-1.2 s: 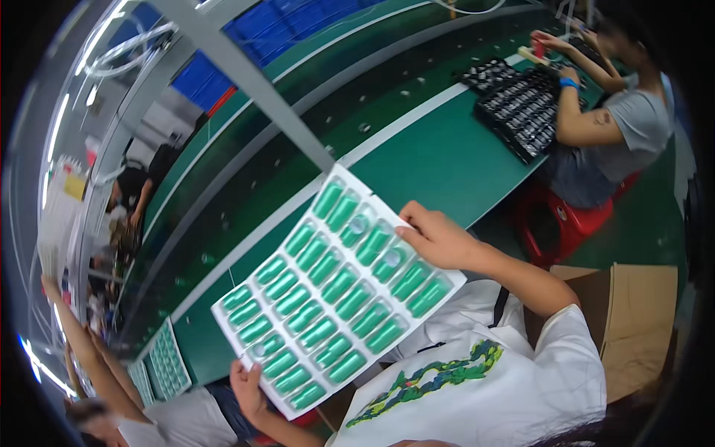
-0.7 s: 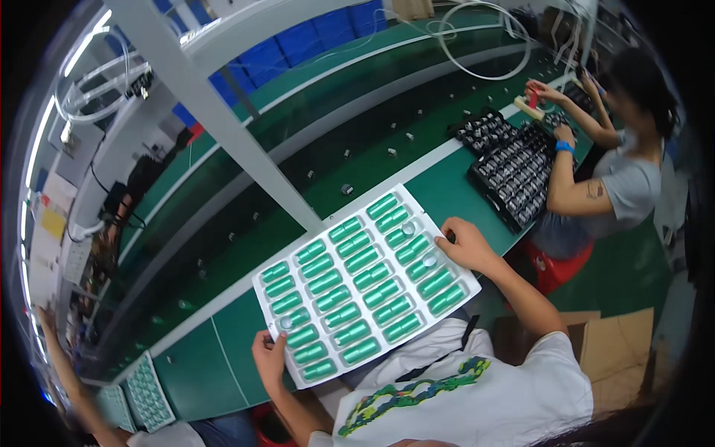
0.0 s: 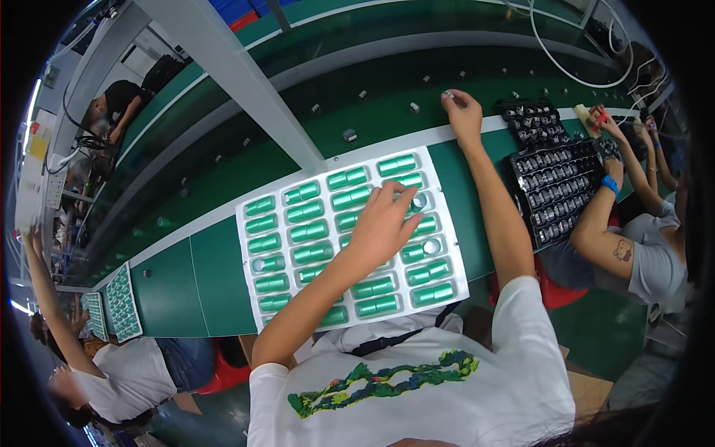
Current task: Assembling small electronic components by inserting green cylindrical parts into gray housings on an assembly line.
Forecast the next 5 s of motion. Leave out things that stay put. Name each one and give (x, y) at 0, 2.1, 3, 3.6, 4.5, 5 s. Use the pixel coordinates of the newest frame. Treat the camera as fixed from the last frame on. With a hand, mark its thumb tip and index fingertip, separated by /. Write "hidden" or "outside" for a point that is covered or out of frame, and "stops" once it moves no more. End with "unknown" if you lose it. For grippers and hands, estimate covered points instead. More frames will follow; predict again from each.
green cylindrical shell: hidden (339, 243) (400, 109) (375, 118) stops
green cylindrical shell: hidden hidden (329, 238) (348, 233) (334, 237) (342, 257)
small gray electronic insert: (449, 96) (343, 251) (397, 104) (371, 115) stops
small gray electronic insert: hidden hidden hidden (475, 92) (366, 216) (362, 235)
left hand: (416, 218)/(414, 192) (342, 255)/(333, 230) (356, 254)/(341, 231) (351, 245)/(347, 221) (336, 253)/(324, 224) (334, 260)/(340, 226)
right hand: (444, 96)/(447, 92) (362, 261)/(354, 240) (397, 119)/(401, 95) (471, 96)/(475, 90) (369, 234)/(359, 203) (366, 248)/(349, 220)

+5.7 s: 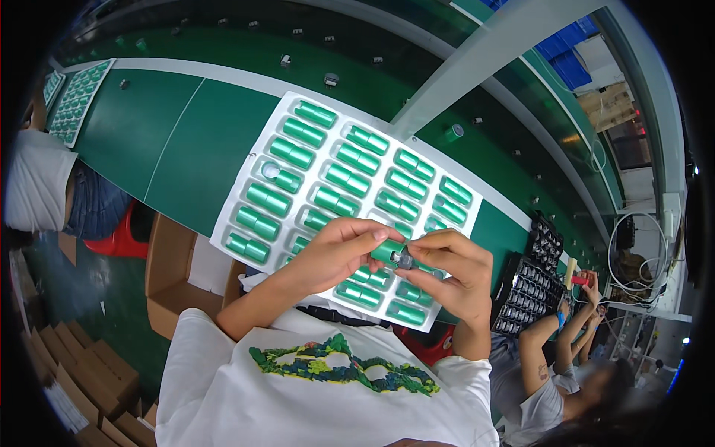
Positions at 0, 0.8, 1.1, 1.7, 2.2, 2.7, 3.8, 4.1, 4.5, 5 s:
green cylindrical shell: (388, 253) (377, 231) (380, 229) (382, 233) (384, 231) (401, 233) (500, 154) stops
green cylindrical shell: hidden hidden hidden hidden hidden hidden (390, 210) (386, 211) (386, 216) (383, 234)
small gray electronic insert: (404, 260) (379, 241) (385, 241) (388, 244) (389, 245) (403, 243) (507, 152) stops
small gray electronic insert: hidden hidden hidden hidden hidden hidden (516, 174) (462, 190) (426, 229) (404, 238)
left hand: (381, 229)/(401, 235) (398, 255)/(394, 219) (397, 257)/(391, 219) (398, 255)/(389, 216) (402, 254)/(395, 222) (404, 257)/(402, 226) (355, 217)/(368, 191) (354, 205)/(368, 183) (357, 211)/(367, 186) (372, 229)/(384, 205)
right hand: (406, 271)/(413, 249) (397, 255)/(397, 240) (404, 253)/(407, 240) (409, 255)/(411, 244) (405, 252)/(412, 242) (405, 250)/(413, 238) (517, 179)/(511, 163) (464, 188)/(455, 171) (402, 232)/(422, 193) (395, 245)/(404, 219)

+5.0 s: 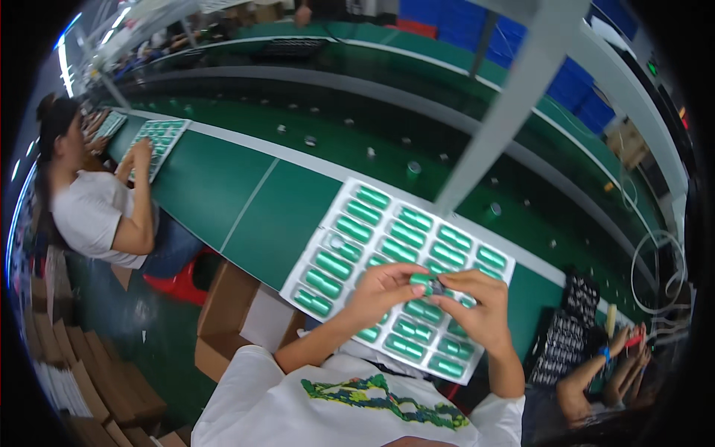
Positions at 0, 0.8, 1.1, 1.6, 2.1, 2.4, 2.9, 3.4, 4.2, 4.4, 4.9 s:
green cylindrical shell: (422, 284) (459, 267) (471, 245) (486, 213) stops
green cylindrical shell: hidden hidden hidden hidden (422, 278) (419, 277) (422, 297) (422, 296) (436, 271) (424, 282) (432, 267)
small gray electronic insert: (437, 286) (463, 264) (477, 244) (495, 214) stops
small gray electronic insert: hidden hidden hidden hidden (538, 248) (508, 288) (454, 319) (447, 320) (481, 294) (462, 301) (472, 295)
left hand: (418, 289)/(428, 270) (432, 290)/(428, 258) (400, 296)/(399, 279) (396, 297)/(402, 279) (409, 291)/(423, 275) (410, 293)/(418, 269) (426, 310)/(430, 285) (432, 320)/(433, 285) (300, 374)/(296, 372) (286, 365)/(283, 362) (277, 351)/(278, 348)
right hand: (435, 301)/(443, 279) (463, 265)/(470, 252) (520, 219)/(529, 210) (536, 230)/(546, 223) (545, 231)/(542, 221) (528, 259)/(516, 244) (440, 319)/(455, 303) (435, 323)/(447, 306) (450, 296)/(467, 281) (439, 299)/(451, 287) (446, 290)/(459, 277)

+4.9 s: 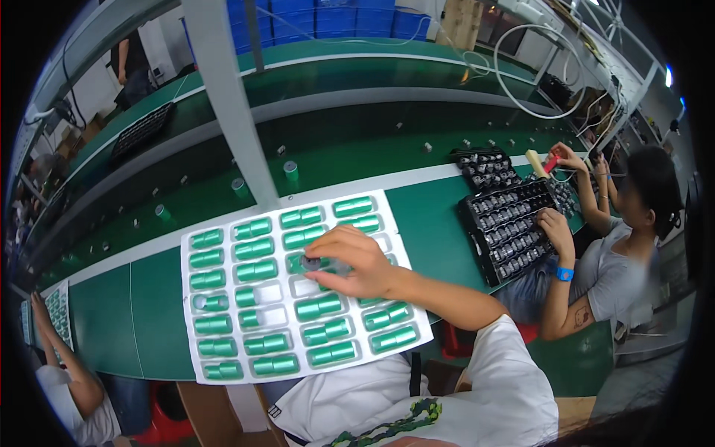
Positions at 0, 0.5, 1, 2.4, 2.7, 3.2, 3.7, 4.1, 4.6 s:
green cylindrical shell: (298, 264) (357, 153) (308, 164) stops
green cylindrical shell: (245, 297) (245, 297) (245, 297) (294, 318) (299, 322) (297, 323) (275, 330) (255, 336) (330, 174)
small gray electronic insert: (311, 264) (344, 159) (296, 172) (296, 172) (296, 172) (296, 172) hidden hidden hidden
small gray electronic insert: hidden hidden hidden (301, 297) (302, 318) (297, 325) (264, 345) (235, 357) (325, 172)
left hand: (270, 431)/(269, 427) outside (253, 301)/(242, 287) (288, 319)/(294, 291) (292, 317)/(305, 304) (294, 308)/(315, 304) (332, 324)/(314, 317) (320, 319)/(293, 295) (249, 324)/(234, 307)
right hand: (315, 275)/(312, 254) (356, 156)/(362, 138) (360, 148)/(368, 123) (326, 305)/(308, 275) (331, 321)/(311, 305) (331, 327)/(319, 312) (326, 327)/(316, 316) (318, 305)/(307, 291) (341, 172)/(347, 148)

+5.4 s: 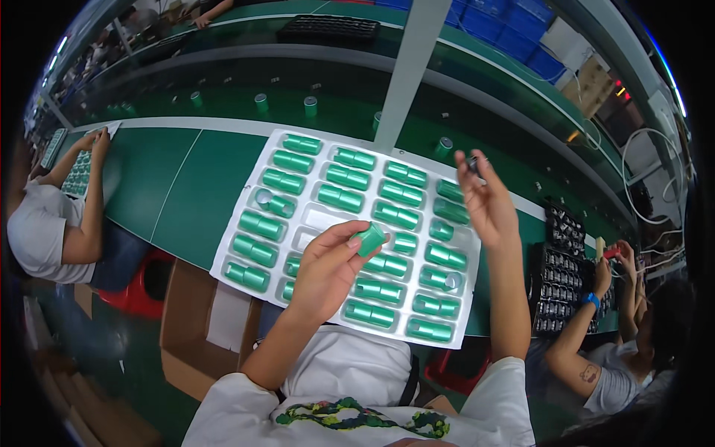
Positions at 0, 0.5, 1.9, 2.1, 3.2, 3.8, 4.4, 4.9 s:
green cylindrical shell: (370, 239) (363, 237) (482, 147) (464, 147) (435, 137) stops
green cylindrical shell: hidden hidden hidden hidden (328, 224) (360, 264) (338, 264) (326, 263)
small gray electronic insert: (473, 164) (400, 221) (488, 143) (467, 142) (441, 130) stops
small gray electronic insert: hidden hidden hidden hidden (382, 202) (376, 269) (351, 273) (326, 277)
left hand: (353, 242)/(364, 223) (352, 239)/(354, 212) (320, 284)/(316, 257) (311, 287)/(310, 264) (322, 219)/(337, 204) (357, 229)/(360, 256) (390, 256)/(389, 246) (383, 275)/(372, 240)
right hand: (483, 159)/(468, 153) (397, 241)/(399, 205) (474, 147)/(487, 132) (459, 155)/(473, 131) (438, 192)/(414, 187) (383, 282)/(385, 254) (389, 277)/(394, 258) (383, 260)/(381, 245)

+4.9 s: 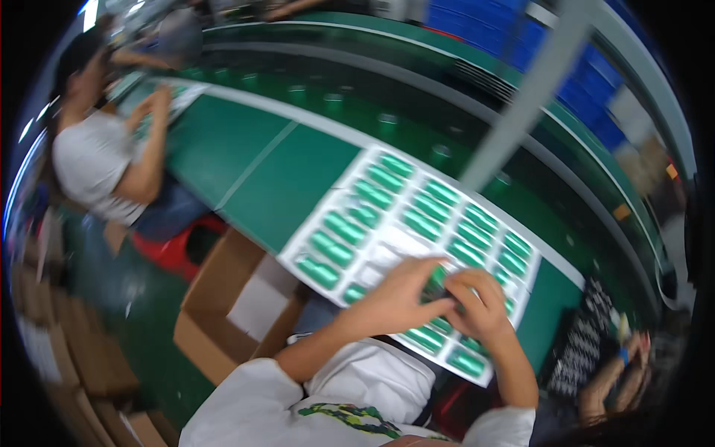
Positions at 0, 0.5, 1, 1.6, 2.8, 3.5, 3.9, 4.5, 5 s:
green cylindrical shell: (437, 279) (546, 222) (511, 202) (511, 202) (511, 202) (511, 202) (511, 202) (511, 202) hidden
green cylindrical shell: hidden hidden (426, 300) (441, 271) (440, 286) (411, 271) (418, 274) (438, 284) (528, 194)
small gray electronic insert: (437, 291) (546, 217) (512, 197) (512, 197) (512, 197) (512, 197) (512, 197) hidden hidden
small gray electronic insert: hidden hidden (558, 229) (507, 258) (453, 298) (404, 270) (412, 277) (494, 219) (530, 190)
left hand: (445, 305)/(443, 271) (416, 320)/(423, 298) (413, 310)/(425, 294) (426, 272)/(439, 255) (454, 316)/(456, 280) (410, 261)/(429, 265) (424, 278)/(434, 259) (427, 293)/(427, 258) (436, 349)/(448, 332)
right hand: (448, 292)/(454, 277) (522, 221)/(535, 209) (555, 228)/(563, 227) (506, 269)/(515, 246) (451, 311)/(463, 296) outside outside (440, 321)/(456, 301) (523, 199)/(531, 196)

